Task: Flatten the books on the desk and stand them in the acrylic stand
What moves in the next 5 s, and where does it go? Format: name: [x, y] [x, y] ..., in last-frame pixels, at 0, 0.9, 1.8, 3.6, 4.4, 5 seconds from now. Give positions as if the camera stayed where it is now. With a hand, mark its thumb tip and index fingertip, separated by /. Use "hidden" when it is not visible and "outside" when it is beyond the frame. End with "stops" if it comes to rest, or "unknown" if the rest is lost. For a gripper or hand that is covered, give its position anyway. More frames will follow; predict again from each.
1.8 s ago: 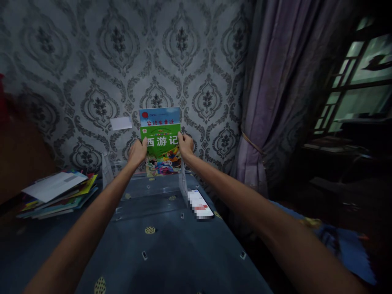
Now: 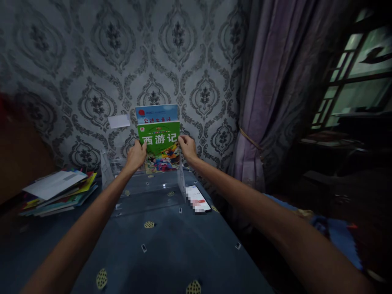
white manual booklet: [55, 184] [55, 184] [52, 182] [167, 268] [164, 271] [163, 266]
left hand: [145, 143]/[142, 145] [139, 149]/[136, 146] [57, 195]/[59, 187] unknown
right hand: [178, 137]/[176, 138] [184, 139]/[182, 143] [146, 240]/[154, 255] [152, 265]/[141, 260] [164, 232]/[159, 225] [174, 232]/[176, 231]

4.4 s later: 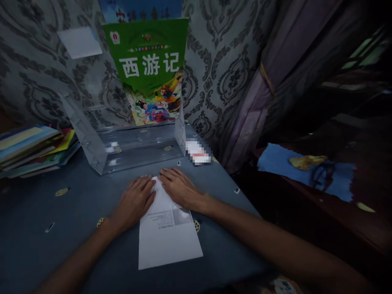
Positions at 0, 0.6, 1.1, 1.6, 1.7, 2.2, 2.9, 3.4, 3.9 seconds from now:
white manual booklet: [165, 220] [163, 216] [161, 218] [163, 204] [164, 206] [167, 202] [171, 199] [167, 198] [169, 196]
left hand: [153, 192]/[156, 184] [153, 191]/[155, 183] [152, 190]/[148, 189] [149, 192]/[151, 186] [149, 192]/[150, 185] [149, 192]/[148, 189] [152, 195]/[151, 183] [169, 186]/[172, 177] [172, 177]/[182, 170]
right hand: [163, 184]/[156, 178] [174, 183]/[175, 182] [164, 190]/[160, 188] [157, 194]/[146, 186] [157, 195]/[149, 184] [196, 195]/[186, 184] [190, 190]/[180, 180] [184, 178]/[173, 173] [196, 187]/[182, 180]

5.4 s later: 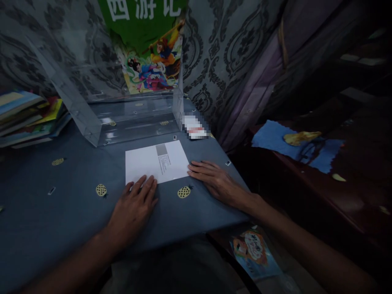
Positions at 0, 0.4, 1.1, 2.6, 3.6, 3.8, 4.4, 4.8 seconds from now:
white manual booklet: [157, 164] [156, 164] [157, 159] [164, 178] stops
left hand: [153, 197]/[157, 181] [143, 194]/[143, 182] [129, 182]/[146, 172] [137, 165]/[144, 155] [142, 162]/[145, 155] [152, 158]/[155, 151] [175, 169]/[183, 162] [179, 198]/[193, 192]
right hand: [200, 179]/[186, 175] [189, 182]/[183, 175] [183, 168]/[174, 160] [139, 169]/[132, 153] [174, 149]/[166, 144] [176, 147]/[168, 141] [175, 145]/[167, 139] [173, 148]/[167, 140]

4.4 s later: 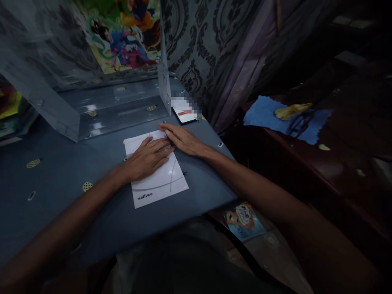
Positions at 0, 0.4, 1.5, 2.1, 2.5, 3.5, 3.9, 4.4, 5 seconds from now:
white manual booklet: [154, 166] [154, 166] [145, 158] [144, 157] [142, 158] [139, 166] [143, 169] [134, 135] outside
left hand: [166, 157]/[174, 149] [172, 186]/[186, 178] [163, 168]/[176, 162] [162, 166]/[174, 161] [161, 166]/[172, 160] [109, 144]/[99, 131] [121, 156]/[125, 147] [105, 123]/[112, 119] unknown
right hand: [164, 132]/[156, 126] [162, 135]/[155, 127] [169, 151]/[161, 138] [154, 221]/[148, 191] [147, 226]/[135, 205] [151, 160]/[144, 154] [161, 155]/[153, 137] [155, 124]/[161, 128] outside

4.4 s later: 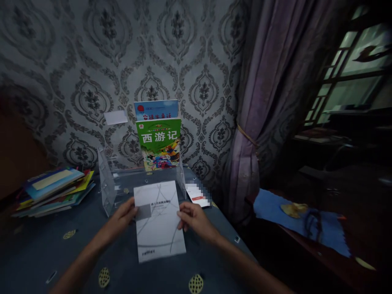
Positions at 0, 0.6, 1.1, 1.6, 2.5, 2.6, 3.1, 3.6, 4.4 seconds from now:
white manual booklet: [159, 219] [164, 146] [164, 146] [165, 148] [168, 150] [167, 148] [166, 146] stops
left hand: [144, 208]/[146, 203] [144, 144]/[147, 144] [143, 145]/[147, 144] [146, 147]/[149, 147] [149, 152]/[151, 151] [148, 152]/[150, 153] [148, 149]/[148, 149] [147, 151]/[147, 154] [146, 151]/[145, 153]
right hand: [174, 212]/[179, 214] [182, 144]/[178, 146] [180, 145]/[175, 147] [183, 144]/[176, 144] [183, 145]/[176, 145] [183, 145]/[177, 146] [186, 143]/[182, 141] [183, 146]/[179, 143] [182, 149]/[177, 144]

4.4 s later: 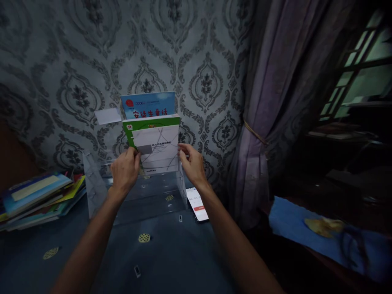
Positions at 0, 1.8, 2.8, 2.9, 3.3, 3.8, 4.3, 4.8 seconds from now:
blue book with cream panel and barcode: hidden [21, 193] [26, 207] [23, 215] [26, 257] outside outside outside
left hand: [138, 154]/[136, 156] [66, 181]/[66, 179] [8, 239]/[28, 223] [6, 251]/[27, 232] outside/[23, 288] outside outside outside
right hand: [181, 152]/[175, 145] [181, 150]/[179, 141] [133, 263]/[123, 270] [134, 263]/[124, 269] [133, 270]/[121, 276] [129, 275]/[120, 275] [144, 271]/[136, 264] [154, 255]/[145, 254]

